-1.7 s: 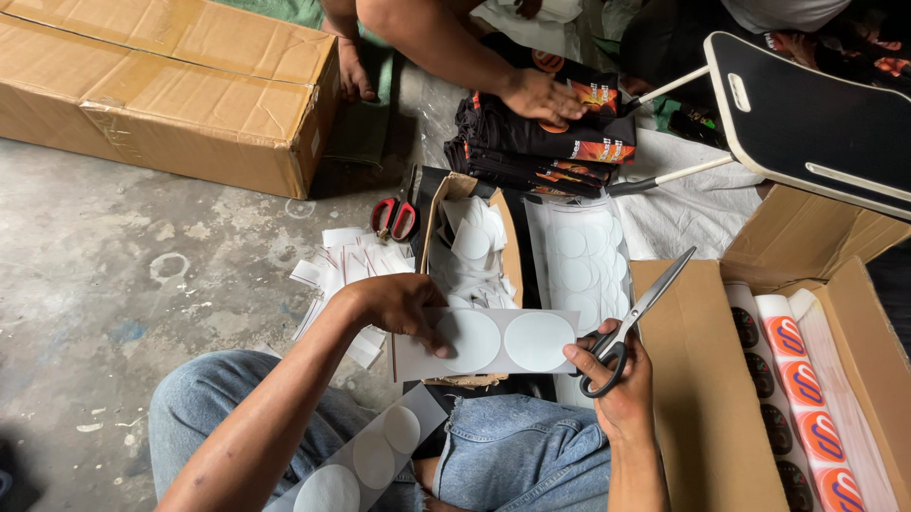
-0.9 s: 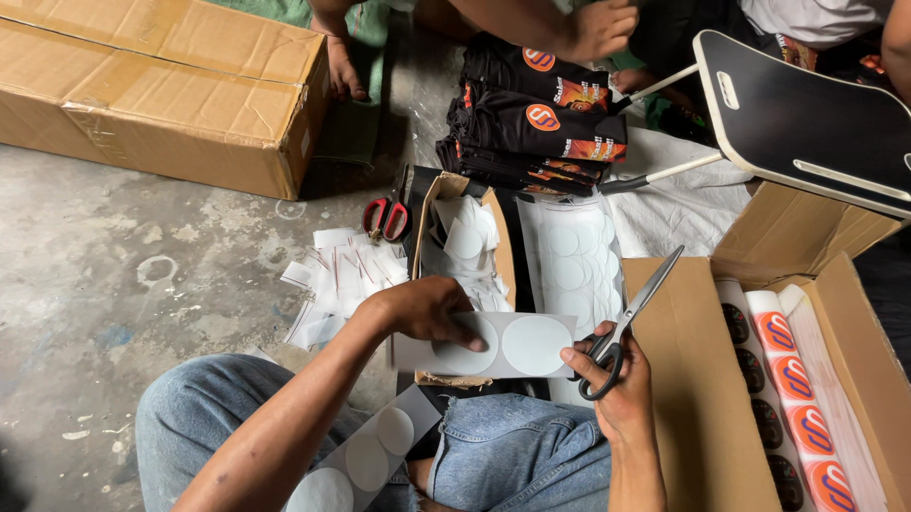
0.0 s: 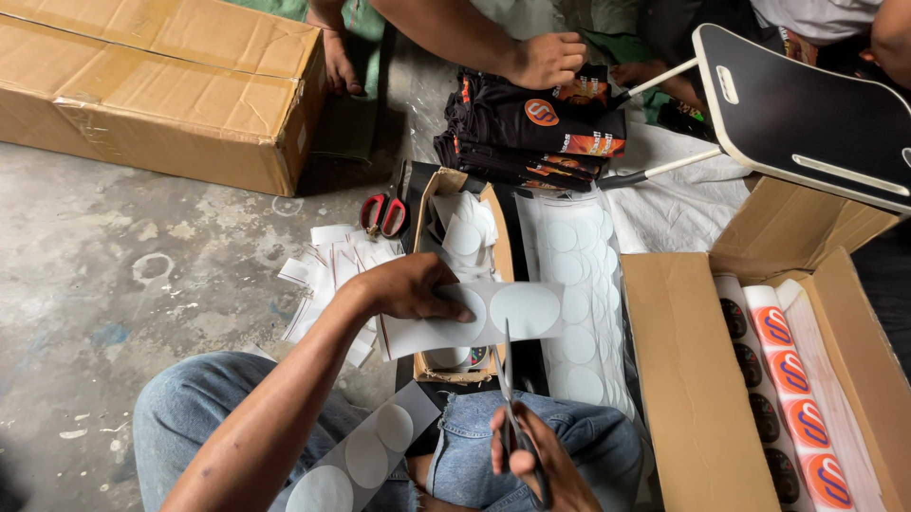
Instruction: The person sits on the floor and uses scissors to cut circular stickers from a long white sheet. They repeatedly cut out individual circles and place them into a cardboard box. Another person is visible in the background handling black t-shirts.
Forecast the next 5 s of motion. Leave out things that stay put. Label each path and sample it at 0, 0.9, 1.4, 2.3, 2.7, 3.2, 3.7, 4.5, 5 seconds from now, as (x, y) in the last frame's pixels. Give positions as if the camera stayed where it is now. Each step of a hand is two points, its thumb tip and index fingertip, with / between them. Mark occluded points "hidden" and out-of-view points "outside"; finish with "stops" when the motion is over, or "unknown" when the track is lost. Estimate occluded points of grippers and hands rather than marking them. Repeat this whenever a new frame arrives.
black-handled scissors: (512, 415) (501, 400) (490, 375) (590, 340) (592, 341) (528, 410) (491, 398) (487, 393) (488, 383)
short white sticker strip: (470, 319) (464, 319) (456, 318) (495, 332) (497, 332) (481, 287) (501, 318) (485, 331) (395, 293)
left hand: (468, 330)/(438, 320) (465, 335)/(438, 324) (464, 334)/(440, 328) (467, 337)/(450, 352) (468, 339)/(439, 356) (443, 295)/(439, 309) (472, 323)/(460, 342) (470, 329)/(446, 350) (404, 296)/(381, 303)
right hand: (532, 465)/(488, 440) (486, 430)/(486, 419) (474, 389)/(479, 396) (540, 359)/(569, 344) (541, 361)/(571, 346) (521, 456)/(500, 417) (490, 429)/(471, 415) (480, 411)/(468, 413) (474, 403)/(475, 387)

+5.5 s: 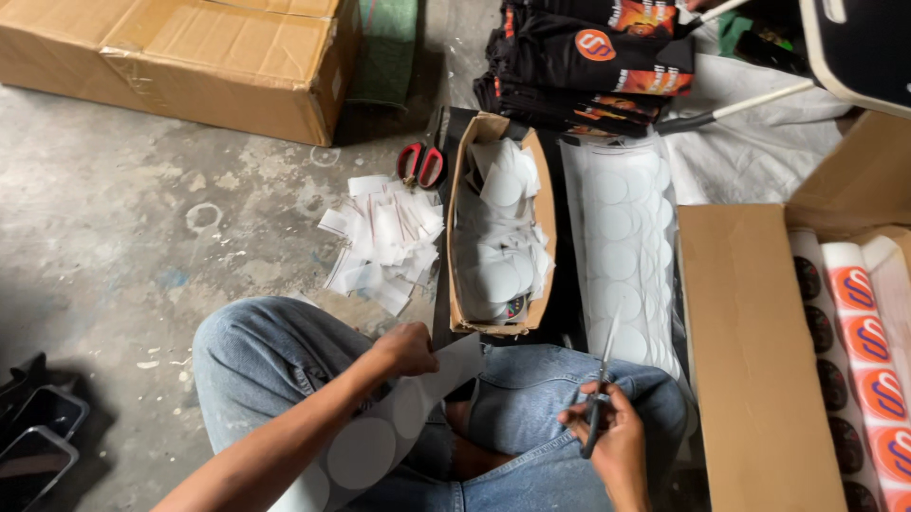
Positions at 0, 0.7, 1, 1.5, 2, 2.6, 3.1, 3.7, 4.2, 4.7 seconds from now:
black-handled scissors: (599, 393) (587, 482) (577, 452) stops
long white sticker strip: (382, 432) (415, 379) (439, 394) (423, 387) (410, 397) hidden hidden hidden hidden hidden
bunch of white sticker strips: (623, 256) (623, 256) (623, 256) (614, 242) (610, 241) (670, 329) outside outside (263, 485) (362, 439)
left hand: (431, 377)/(427, 371) (438, 359)/(438, 353) (451, 378)/(448, 367) (425, 384)/(419, 357) (433, 370)/(429, 334) (494, 246)/(583, 256) outside/(598, 376) outside (205, 509)/(194, 496) (390, 405)/(383, 356)
right hand: (567, 420)/(583, 401) outside (627, 395)/(638, 380) (587, 308)/(647, 308) (620, 282)/(628, 265) (729, 337)/(679, 276) outside/(696, 511) outside (440, 404)/(449, 389) (476, 364)/(478, 342)

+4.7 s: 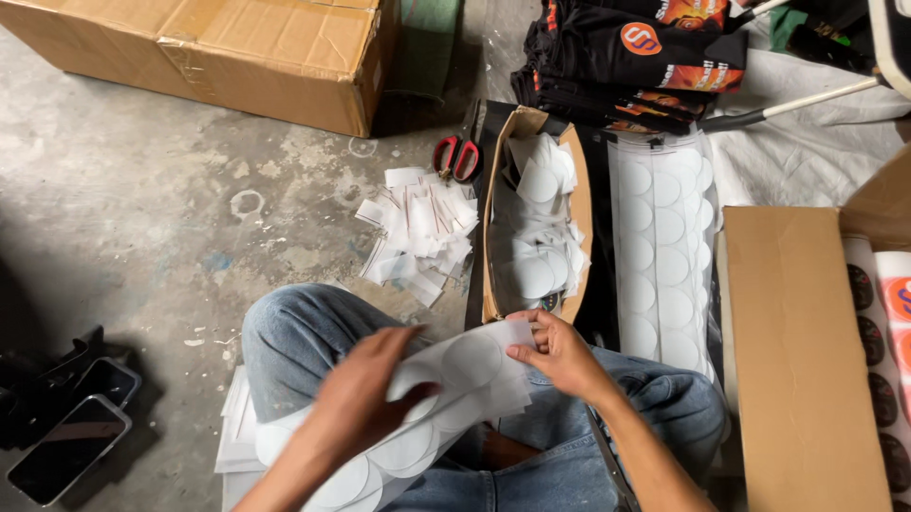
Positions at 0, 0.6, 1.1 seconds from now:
bunch of white sticker strips: (399, 424) (387, 405) (404, 392)
left hand: (428, 392)/(421, 344) (462, 308)/(455, 313) (473, 294)/(465, 306)
right hand: (509, 356)/(511, 335) (497, 362)/(489, 352) (502, 365)/(505, 361)

